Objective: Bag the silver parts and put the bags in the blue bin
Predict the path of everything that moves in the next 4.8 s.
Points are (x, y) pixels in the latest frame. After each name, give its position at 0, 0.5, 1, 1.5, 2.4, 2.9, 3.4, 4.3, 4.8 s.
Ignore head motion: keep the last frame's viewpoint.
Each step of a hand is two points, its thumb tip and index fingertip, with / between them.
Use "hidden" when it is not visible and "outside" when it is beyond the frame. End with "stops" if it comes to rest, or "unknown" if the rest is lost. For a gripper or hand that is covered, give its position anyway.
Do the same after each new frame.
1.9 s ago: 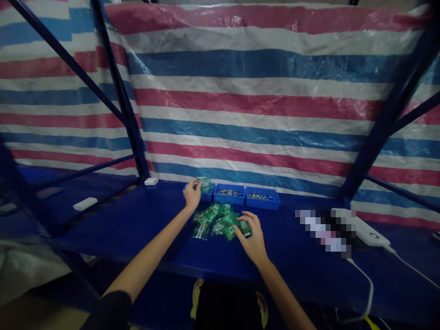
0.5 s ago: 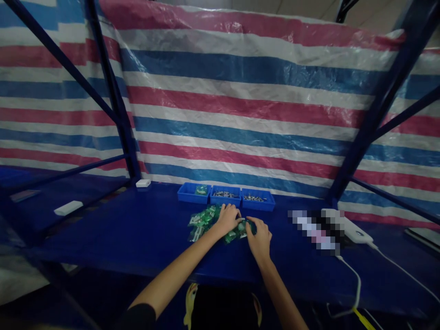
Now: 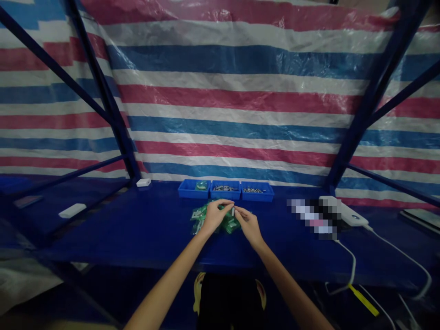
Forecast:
small silver part: (233, 212) (225, 194) (222, 189) (229, 184) (237, 183) (235, 183) hidden hidden hidden
green bag of parts: hidden hidden hidden hidden hidden hidden hidden (238, 205) (233, 192)
left hand: (233, 205)/(234, 205) (226, 194)/(226, 194) (221, 188)/(221, 185) (232, 184)/(228, 184) (247, 223)/(244, 209) (248, 222)/(246, 209) (248, 219)/(248, 206) (241, 199)/(237, 198) (233, 189)/(229, 188)
right hand: (235, 211)/(231, 207) (224, 198)/(228, 192) (223, 187)/(222, 184) (230, 185)/(227, 185) (236, 182)/(234, 182) (234, 185)/(232, 182) (230, 188)/(230, 178) (241, 181)/(238, 182) (238, 182)/(236, 186)

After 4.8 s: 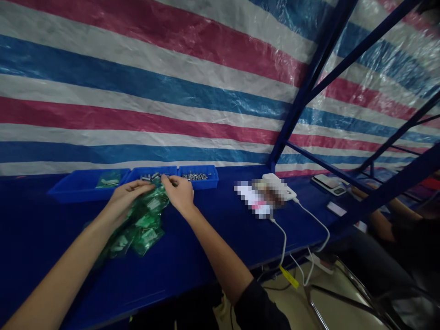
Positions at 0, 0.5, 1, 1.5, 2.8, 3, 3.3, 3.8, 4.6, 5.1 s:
green bag of parts: (155, 192) (150, 174) (153, 178) (146, 182) (101, 186) hidden hidden hidden hidden hidden
clear green bag of parts: hidden (175, 223) (175, 223) (175, 223) (175, 223) (174, 227) (174, 221) (161, 192) (132, 192) (52, 180)
left hand: (155, 187)/(151, 185) (147, 178)/(141, 174) (152, 183)/(151, 180) (148, 184)/(147, 181) (108, 184)/(109, 183) (108, 188)/(103, 182) (114, 195)/(116, 190) (129, 190)/(129, 181) (126, 197)/(138, 191) (51, 184)/(50, 179)
right hand: (162, 176)/(162, 182) (154, 177)/(160, 167) (162, 180)/(157, 181) (156, 186)/(158, 177) (151, 210)/(152, 206) (159, 240)/(161, 210) (172, 234)/(173, 219) (153, 200)/(160, 191) (143, 196)/(134, 199) (142, 198)/(142, 190)

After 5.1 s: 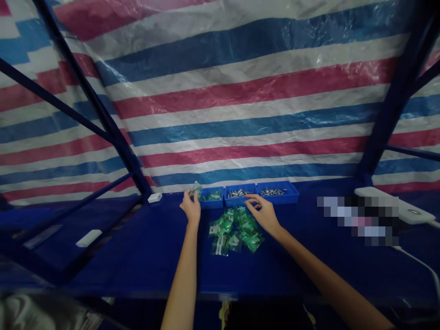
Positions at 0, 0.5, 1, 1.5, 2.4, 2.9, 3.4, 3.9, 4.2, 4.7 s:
green bag of parts: hidden hidden hidden hidden hidden (243, 216) (244, 216) (242, 198) (241, 196) (245, 201)
left hand: (196, 192)/(193, 189) (196, 195)/(193, 189) (194, 194)/(195, 189) (196, 195)/(199, 191) (198, 195)/(199, 193) (201, 195)/(201, 197) (209, 196)/(209, 197) (242, 204)/(238, 202) (238, 199)/(235, 199) (245, 201)/(240, 201)
right hand: (248, 202)/(244, 197) (246, 204)/(242, 203) (247, 205)/(242, 204) (246, 207)/(242, 206) (246, 209)/(242, 209) (246, 216)/(245, 214) (246, 223)/(249, 214) (247, 202)/(246, 202) (244, 203)/(245, 197) (249, 198)/(246, 199)

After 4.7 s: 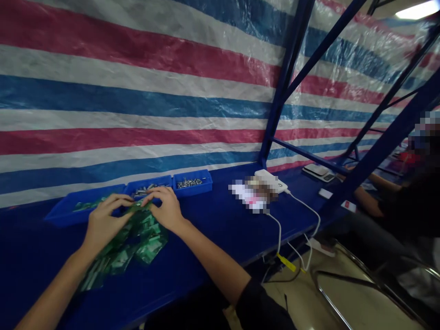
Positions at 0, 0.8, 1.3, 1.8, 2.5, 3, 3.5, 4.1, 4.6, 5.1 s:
green bag of parts: (140, 209) (147, 196) (147, 194) (156, 192) (66, 199) (78, 207) hidden hidden hidden hidden
left hand: (138, 209)/(134, 209) (149, 202)/(143, 203) (145, 196)/(142, 195) (153, 196)/(153, 198) (62, 204)/(63, 202) (67, 206)/(56, 195) (96, 201)/(96, 211) (78, 207)/(78, 215) (78, 206)/(79, 208) (75, 216)/(84, 204)
right hand: (147, 203)/(141, 205) (153, 197)/(147, 190) (151, 193)/(151, 190) (156, 192)/(161, 186) (157, 198)/(159, 192) (157, 198)/(158, 194) (155, 199)/(155, 198) (156, 204)/(152, 202) (155, 207)/(151, 206) (152, 209)/(145, 208)

